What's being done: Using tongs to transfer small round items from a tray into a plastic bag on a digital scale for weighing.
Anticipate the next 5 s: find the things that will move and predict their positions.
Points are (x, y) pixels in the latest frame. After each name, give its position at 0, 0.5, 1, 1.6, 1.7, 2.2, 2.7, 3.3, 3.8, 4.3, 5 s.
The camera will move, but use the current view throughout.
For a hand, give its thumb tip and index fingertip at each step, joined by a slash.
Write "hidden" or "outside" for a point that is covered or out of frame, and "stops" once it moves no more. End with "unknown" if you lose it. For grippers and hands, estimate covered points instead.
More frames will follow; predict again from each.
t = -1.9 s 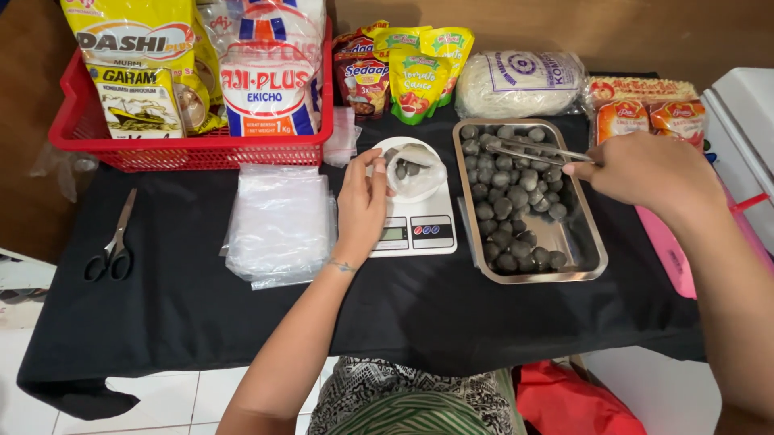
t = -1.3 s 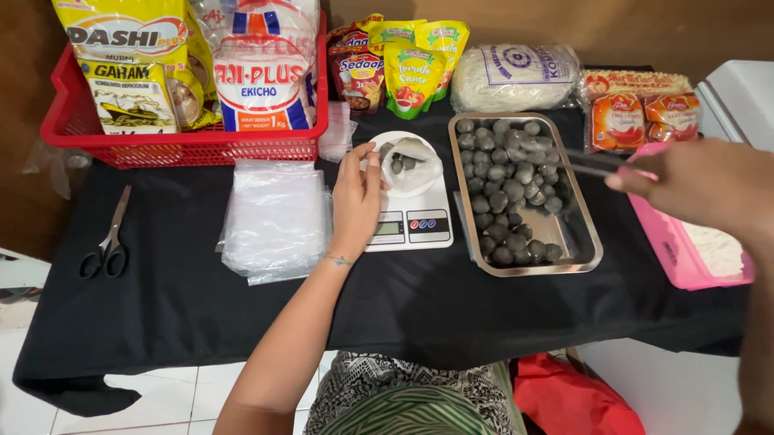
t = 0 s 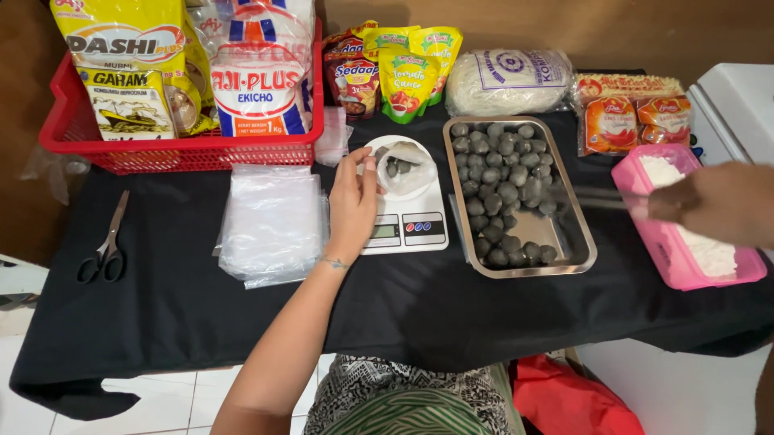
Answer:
metal tongs: (607, 198) (556, 131) (551, 126) (603, 233) (597, 241) (575, 244) (596, 189) (577, 137) (576, 132) (617, 209) (614, 249)
small dark ball: (533, 190) (495, 124) (484, 122) stops
small dark ball: (509, 244) (509, 244) (509, 244) (509, 244) (509, 244) (509, 243) (522, 178) (522, 123) stops
right hand: (632, 208)/(645, 204) (574, 137)/(614, 156) (575, 137)/(605, 154) (636, 240)/(656, 244) (632, 247)/(651, 253) (615, 250)/(647, 272) (627, 197)/(698, 226) (583, 142)/(614, 158) (587, 143)/(610, 152) (651, 218)/(668, 218) (638, 246)/(667, 259)

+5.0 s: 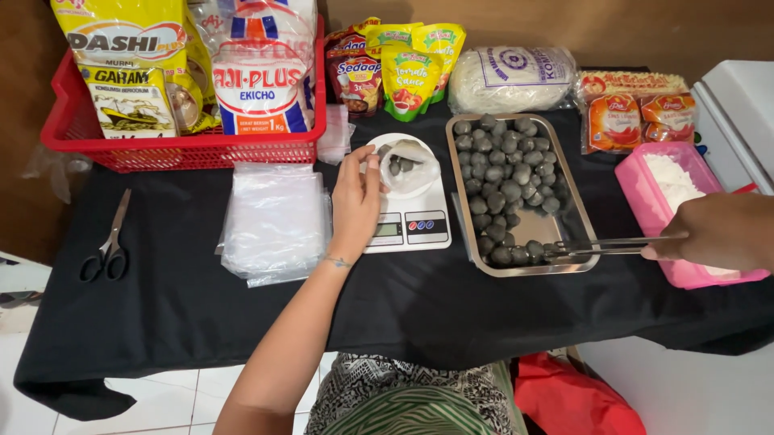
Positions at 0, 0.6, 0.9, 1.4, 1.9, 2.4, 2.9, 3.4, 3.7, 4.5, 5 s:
metal tongs: (617, 247) (619, 136) (592, 136) (602, 126) (600, 240) (594, 260) (606, 242) (582, 145) (568, 141) (565, 140) (611, 198)
small dark ball: (551, 251) (553, 121) (537, 125) stops
small dark ball: hidden (522, 233) (522, 233) (522, 233) (522, 233) (522, 233) (532, 212) (525, 118) (514, 118) stops
right hand: (641, 243)/(670, 256) (631, 146)/(667, 162) (607, 140)/(658, 166) (616, 138)/(653, 161) (629, 264)/(660, 254) (623, 276)/(654, 310) (641, 266)/(659, 257) (599, 160)/(633, 184) (579, 150)/(616, 170) (579, 152)/(604, 163) (635, 230)/(652, 218)

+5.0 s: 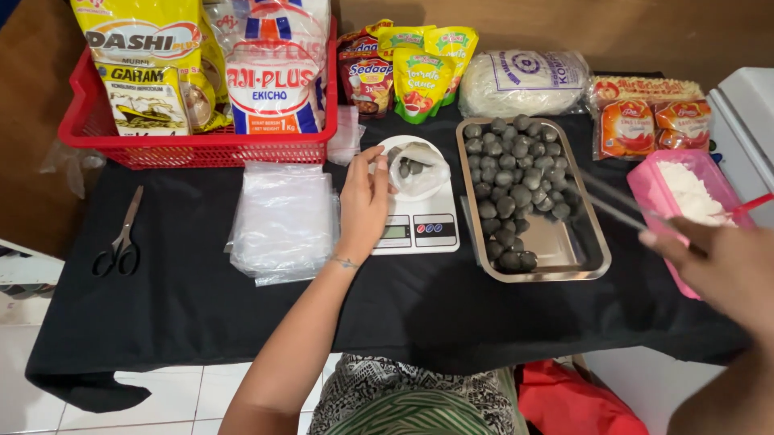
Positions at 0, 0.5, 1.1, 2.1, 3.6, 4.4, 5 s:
metal tongs: (623, 207) (619, 284) (599, 280) (560, 188) (601, 264) (585, 274) (591, 274)
small dark ball: (527, 260) (527, 260) (525, 259) (499, 154) (508, 162) stops
right hand: (647, 240)/(665, 227) (654, 306)/(680, 319) (631, 292)/(663, 323) (586, 215)/(607, 209) (635, 298)/(652, 292) (614, 293)/(627, 295) (622, 296)/(635, 290)

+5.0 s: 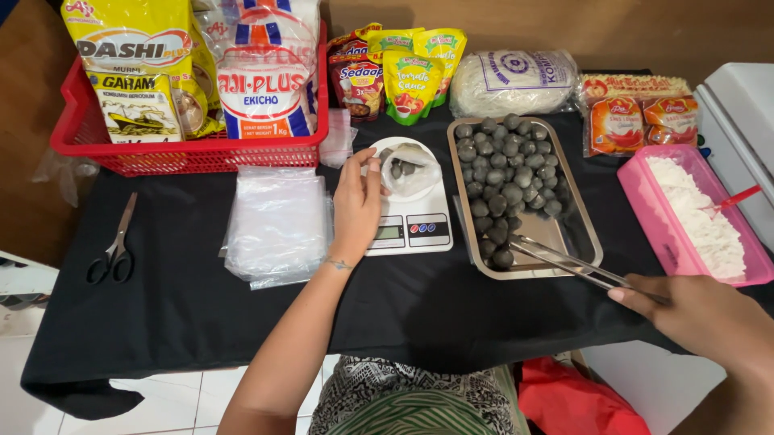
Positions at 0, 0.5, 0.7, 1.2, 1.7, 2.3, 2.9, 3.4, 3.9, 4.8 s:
metal tongs: (583, 269) (587, 230) (565, 226) (556, 238) (551, 223) (496, 218) (450, 209) stops
small dark ball: (510, 239) (524, 176) (515, 172) (519, 167) (516, 161) (450, 166) (399, 169) stops
left hand: (373, 164)/(377, 156) (372, 165)/(375, 156) (372, 165)/(375, 156) (375, 166)/(378, 157) (379, 170)/(377, 157) (386, 172)/(378, 157) (391, 178)/(380, 157) (387, 181)/(384, 159) (382, 175)/(382, 153) (378, 171)/(378, 154)
right hand: (614, 290)/(627, 284) (628, 271)/(628, 263) (598, 272)/(581, 270) (576, 268)/(553, 264) (569, 260)/(570, 297) (522, 257)/(527, 280) (475, 240)/(487, 231) (467, 244)/(485, 233) (460, 236)/(484, 225) (462, 242)/(485, 228)

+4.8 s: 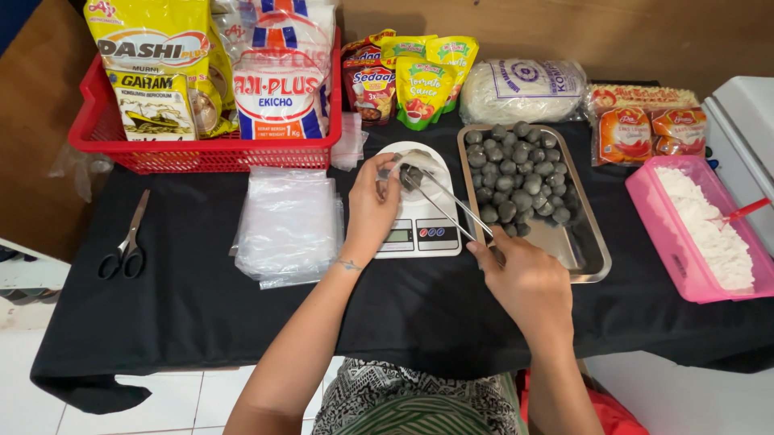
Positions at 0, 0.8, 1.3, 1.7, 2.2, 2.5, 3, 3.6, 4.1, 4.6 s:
metal tongs: (457, 214) (612, 196) (545, 186) (433, 113) (433, 84) (473, 84) (491, 81) (493, 103) (505, 101) (516, 101)
left hand: (390, 176)/(390, 159) (392, 176)/(392, 159) (389, 176)/(390, 160) (390, 175)/(390, 159) (387, 171)/(389, 152) (388, 186)/(383, 127) (418, 182)/(412, 154) (410, 169)/(407, 152) (426, 193)/(407, 156) (425, 199)/(410, 155)
right hand: (473, 249)/(495, 235) (609, 237)/(596, 232) (514, 245)/(539, 227) (456, 173)/(466, 159) (443, 151)/(451, 134) (452, 138)/(454, 115) (448, 123)/(460, 124) (433, 168)/(458, 158) (436, 164)/(463, 158) (447, 156)/(474, 152)

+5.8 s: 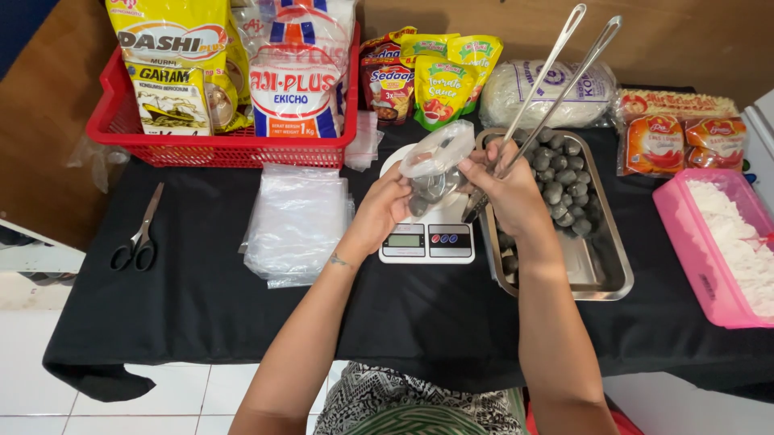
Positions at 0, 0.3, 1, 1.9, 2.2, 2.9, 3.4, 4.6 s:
metal tongs: (541, 106) (542, 107) (474, 114) (451, 116) (509, 131) (658, 267) (599, 289) (592, 283)
clear plastic bag with dark balls: (435, 166) (436, 160) (434, 169) (436, 182) (438, 182) (440, 187) stops
left hand: (414, 185)/(427, 154) (437, 192)/(419, 154) (402, 178)/(413, 150) (415, 189)/(430, 168) (415, 192)/(428, 164) (416, 196)/(431, 170) stops
right hand: (463, 158)/(489, 158) (463, 157)/(490, 155) (461, 178)/(471, 162) (466, 173)/(472, 170) (521, 153)/(495, 154) (681, 318)/(697, 292) (626, 322)/(634, 310) (616, 314)/(624, 305)

